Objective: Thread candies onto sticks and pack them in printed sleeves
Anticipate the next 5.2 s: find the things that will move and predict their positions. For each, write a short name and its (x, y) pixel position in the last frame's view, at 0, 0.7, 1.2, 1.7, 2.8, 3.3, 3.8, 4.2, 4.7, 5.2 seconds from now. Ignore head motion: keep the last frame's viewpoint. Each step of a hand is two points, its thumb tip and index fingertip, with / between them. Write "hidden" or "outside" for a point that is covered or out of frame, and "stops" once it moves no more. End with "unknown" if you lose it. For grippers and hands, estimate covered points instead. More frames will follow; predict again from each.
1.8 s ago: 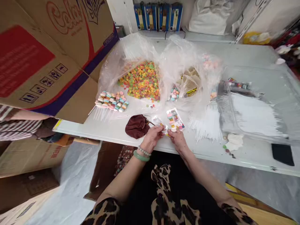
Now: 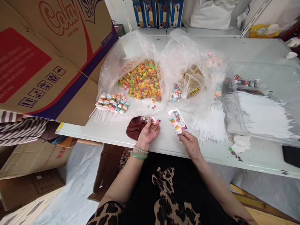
marshmallow candy skewer: (176, 126) (170, 119) (170, 118) (178, 128) (177, 131) (173, 134) (171, 133) (169, 134) stops
clear printed sleeve: (151, 121) (159, 125) (158, 126) (156, 122) (159, 123) (161, 123) (160, 124) stops
left hand: (151, 118)/(152, 121) (163, 123)/(163, 126) (162, 125)/(160, 125) (157, 123)/(157, 123) (160, 121)/(161, 124) (166, 124)/(166, 124) (165, 124)/(165, 125) (164, 128)/(165, 128) stops
right hand: (180, 136)/(181, 141) (169, 127)/(169, 129) (170, 126)/(173, 131) (182, 137)/(179, 139) (188, 139)/(185, 134) (179, 142)/(175, 142) (176, 140)/(173, 143) (174, 140)/(172, 143) stops

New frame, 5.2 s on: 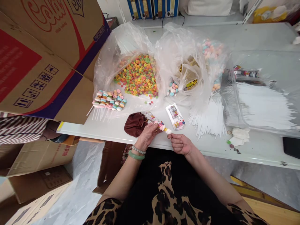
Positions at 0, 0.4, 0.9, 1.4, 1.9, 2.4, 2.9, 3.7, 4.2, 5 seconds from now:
marshmallow candy skewer: (164, 128) (165, 127) (160, 127) (159, 127) (159, 128) (160, 124) (162, 125) (160, 125) stops
clear printed sleeve: (154, 120) (153, 120) (151, 117) (147, 117) (149, 119) (152, 118) (156, 120) stops
left hand: (159, 123)/(160, 124) (161, 124)/(161, 125) (159, 124)/(159, 123) (152, 119)/(154, 120) (153, 118)/(154, 121) (157, 120)/(160, 120) (162, 122)/(164, 123) (162, 121)/(160, 122) stops
right hand: (170, 136)/(168, 139) (175, 133)/(171, 133) (163, 134)/(162, 137) (164, 133)/(163, 136) (166, 136)/(165, 130) (165, 128)/(164, 127) (167, 126)/(167, 129) (166, 129)/(166, 130) (165, 130)/(164, 130) (166, 127)/(165, 127)

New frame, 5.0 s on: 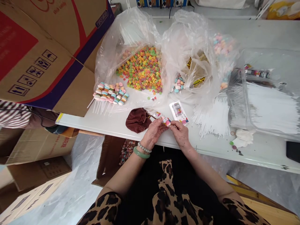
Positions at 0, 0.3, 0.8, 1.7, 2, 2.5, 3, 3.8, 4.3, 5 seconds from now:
marshmallow candy skewer: (164, 120) (163, 122) (162, 122) (161, 121) (160, 120) (157, 120) stops
clear printed sleeve: (158, 116) (155, 115) (154, 115) (154, 115) (155, 115) (151, 115) (150, 115) (151, 117) (149, 117) (151, 118)
left hand: (164, 118)/(165, 120) (162, 117)/(162, 118) (160, 118)/(161, 120) (160, 116)/(163, 118) (158, 116)/(165, 119) (155, 116)/(156, 117) (152, 115)/(153, 115) (157, 118)/(158, 120) (152, 115)/(151, 117) (155, 117)/(154, 117)
right hand: (169, 125)/(168, 124) (169, 131)/(169, 126) (171, 131)/(169, 132) (167, 128)/(168, 131) (166, 128)/(166, 131) (166, 129)/(163, 126) (165, 129)/(161, 125) (165, 127)/(161, 126) (165, 127)/(164, 126) (164, 128)/(165, 131)

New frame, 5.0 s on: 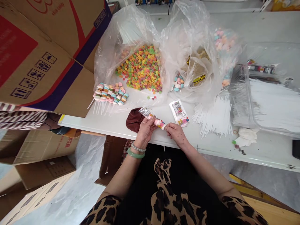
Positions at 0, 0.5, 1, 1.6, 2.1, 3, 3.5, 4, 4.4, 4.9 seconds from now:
clear printed sleeve: (151, 117) (154, 117) (153, 116) (153, 116) (152, 116) (154, 115) (156, 115) (158, 113) (150, 115) (149, 114)
left hand: (154, 116)/(154, 117) (157, 117)/(158, 118) (158, 118)/(157, 117) (158, 117)/(158, 118) (158, 117)/(158, 119) (160, 118)/(160, 120) (162, 118)/(160, 122) (164, 121)/(161, 124) (155, 115)/(155, 117) (154, 124)/(155, 120)
right hand: (164, 127)/(165, 131) (164, 126)/(165, 131) (164, 128)/(166, 131) (164, 127)/(165, 130) (162, 128)/(164, 133) (162, 127)/(165, 133) (164, 128)/(162, 127) (162, 128)/(161, 129) (168, 132)/(167, 130) (161, 135)/(158, 136)

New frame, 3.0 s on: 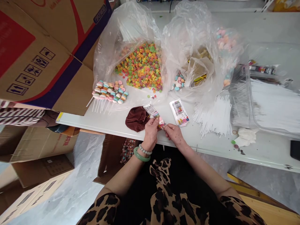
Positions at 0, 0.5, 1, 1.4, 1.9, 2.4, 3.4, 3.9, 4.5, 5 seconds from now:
marshmallow candy skewer: (157, 119) (158, 118) (159, 116) (154, 119) (153, 119) (149, 123) (142, 120) (146, 123) (139, 124) (135, 124)
clear printed sleeve: (154, 114) (156, 114) (159, 112) (150, 114) (149, 113) (144, 119) (139, 118) (142, 121) (137, 123) (135, 121)
left hand: (160, 117)/(160, 119) (162, 117)/(160, 121) (164, 120)/(161, 123) (155, 114)/(156, 116) (154, 123)/(156, 119) (154, 125)/(155, 120) (148, 118)/(153, 123) (151, 127)/(155, 129) (151, 126)/(155, 123) (140, 129)/(140, 133)
right hand: (162, 126)/(165, 132) (164, 127)/(162, 127) (162, 127)/(161, 128) (168, 131)/(167, 129) (161, 135)/(158, 135) (160, 133)/(159, 136) (157, 133)/(155, 136) (151, 132)/(154, 134) (149, 128)/(150, 132) (153, 111)/(153, 111)

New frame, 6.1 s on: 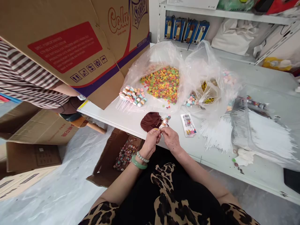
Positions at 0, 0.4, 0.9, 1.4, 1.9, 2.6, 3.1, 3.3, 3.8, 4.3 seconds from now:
marshmallow candy skewer: (164, 124) (169, 148) (161, 124) (163, 141) (108, 158) hidden hidden hidden hidden hidden
clear printed sleeve: (165, 122) (171, 149) (162, 122) (164, 141) (107, 159) hidden hidden hidden hidden hidden
clear printed sleeve: hidden hidden hidden hidden hidden hidden hidden (184, 123) (161, 121) (153, 121)
left hand: (163, 129)/(160, 133) (164, 146)/(161, 149) (158, 131)/(158, 132) (162, 145)/(157, 149) (128, 149)/(126, 152) (183, 130)/(182, 130) (187, 123)/(184, 122) (180, 124)/(180, 126) (165, 118)/(162, 119) (153, 115)/(151, 117)
right hand: (163, 132)/(161, 133) (162, 148)/(158, 147) (158, 129)/(159, 132) (159, 142)/(161, 144) (174, 128)/(171, 129) (197, 123)/(193, 123) (187, 127)/(188, 130) (183, 126)/(183, 129) (165, 127)/(167, 126) (157, 123)/(159, 126)

